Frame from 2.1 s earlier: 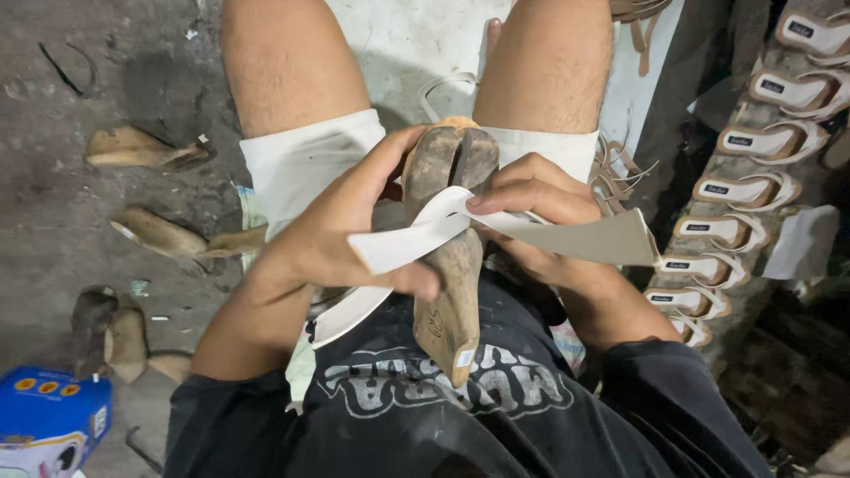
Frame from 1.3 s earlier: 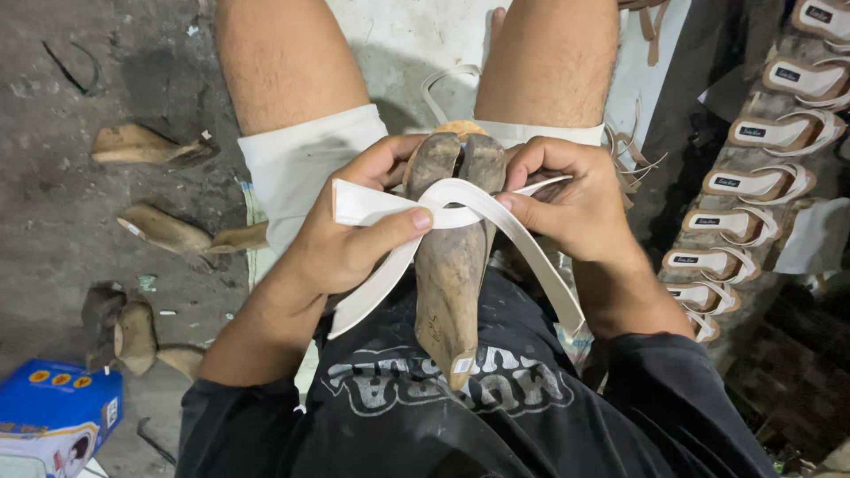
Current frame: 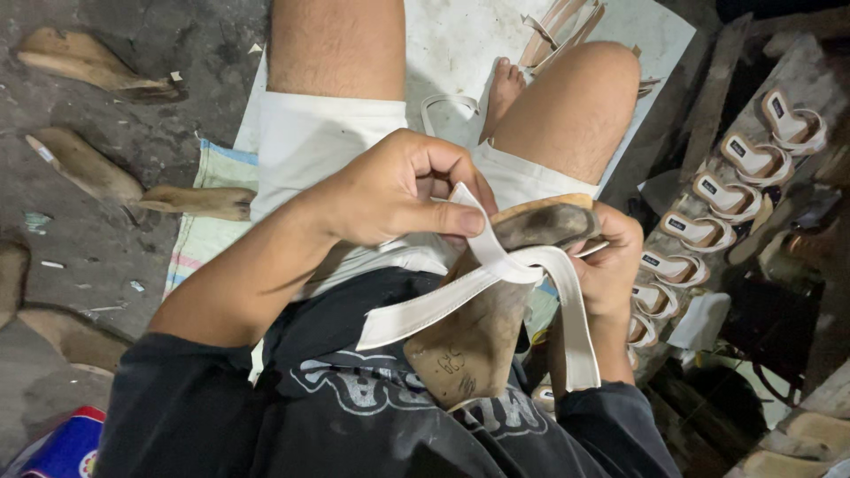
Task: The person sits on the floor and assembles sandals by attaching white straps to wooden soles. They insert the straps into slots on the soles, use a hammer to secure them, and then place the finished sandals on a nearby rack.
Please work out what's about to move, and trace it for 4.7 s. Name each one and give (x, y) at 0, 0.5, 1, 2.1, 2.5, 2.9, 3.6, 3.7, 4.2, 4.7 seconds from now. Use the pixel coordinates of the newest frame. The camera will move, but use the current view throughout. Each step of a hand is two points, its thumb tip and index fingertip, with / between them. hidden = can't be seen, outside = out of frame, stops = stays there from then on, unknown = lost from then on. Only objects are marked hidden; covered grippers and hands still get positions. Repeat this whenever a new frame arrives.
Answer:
wooden shoe last with tan sole: (494, 299) (482, 277) (478, 265) (479, 267) (491, 251) (472, 264) (456, 262) (443, 260) (374, 281) (376, 296)
white crossed sandal straps: (514, 264) (491, 246) (455, 246) (478, 240) (504, 207) (480, 228) (460, 232) (443, 230) (354, 244) (352, 275)
left hand: (468, 225)/(476, 210) (456, 251)/(463, 201) (487, 278)/(500, 214) (504, 269)/(513, 177) (467, 243)/(441, 228) (439, 261)/(422, 264) (426, 263)/(437, 207) (431, 269)/(446, 203) (342, 281)/(370, 215) (340, 309)/(371, 245)
right hand: (540, 253)/(559, 237) (531, 252)/(547, 245) (534, 255)/(543, 241) (516, 248)/(499, 212) (562, 253)/(554, 254) (520, 256)/(515, 264) (499, 266)/(510, 269) (485, 272)/(496, 269) (449, 262)/(437, 270) (439, 281)/(432, 285)

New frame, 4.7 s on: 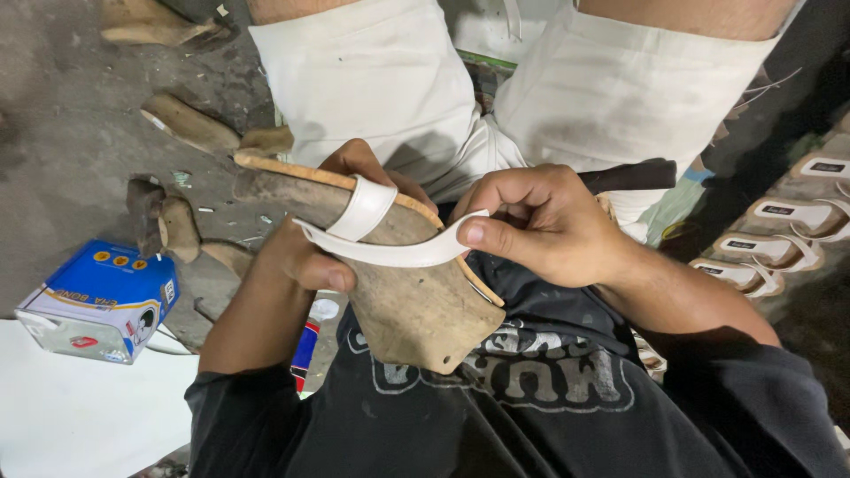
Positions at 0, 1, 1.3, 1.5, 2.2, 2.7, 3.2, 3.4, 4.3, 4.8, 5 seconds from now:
wooden shoe last with tan sole: (392, 259) (543, 224) (589, 230) (581, 236) (586, 256) (653, 333) (558, 18) outside outside outside outside
white crossed sandal straps: (361, 236) (553, 166) (607, 167) (613, 160) (627, 216) (670, 328) (612, 7) (641, 0) outside outside outside
hammer with dark metal head and wooden handle: (622, 181) (622, 181) (622, 181) (622, 181) (622, 181) (622, 181) (598, 180) (625, 184) (675, 101) (756, 244) (721, 208)
left hand: (346, 281)/(379, 198) (544, 245)/(534, 137) (524, 236)/(531, 219) (504, 199)/(528, 197) (527, 241)/(542, 226) (575, 378)/(608, 299) (552, 110)/outside (578, 39)/outside outside outside outside
right hand: (472, 232)/(467, 235) (603, 96)/(590, 75) (637, 35)/(640, 71) (655, 39)/(661, 75) (724, 98)/(719, 119) outside/(848, 390) (594, 230)/(638, 184) (625, 222)/(660, 184) (689, 172)/(638, 166) (717, 143)/(664, 215) (710, 152)/(665, 177)

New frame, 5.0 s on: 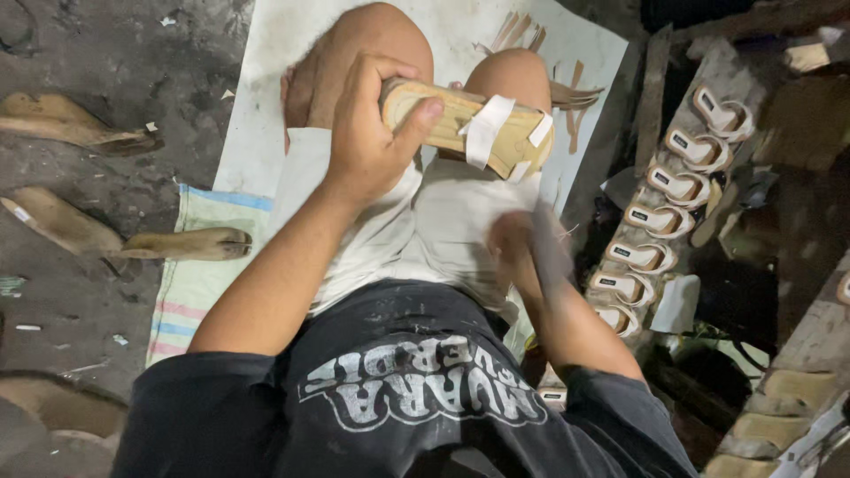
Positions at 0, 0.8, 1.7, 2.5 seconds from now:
wooden shoe last with tan sole: (465, 125) (475, 125) (488, 140) (483, 126)
white crossed sandal straps: (494, 130) (508, 128) (507, 140) (526, 141)
hammer with dark metal head and wooden handle: (547, 252) (501, 187) (569, 230) (546, 180)
left hand: (433, 101)/(405, 70) (443, 106)/(415, 75) (465, 121)/(466, 62) (479, 162)/(518, 99)
right hand: (535, 230)/(515, 251) (504, 218)/(501, 228) (564, 253)/(533, 218) (559, 216)/(522, 216)

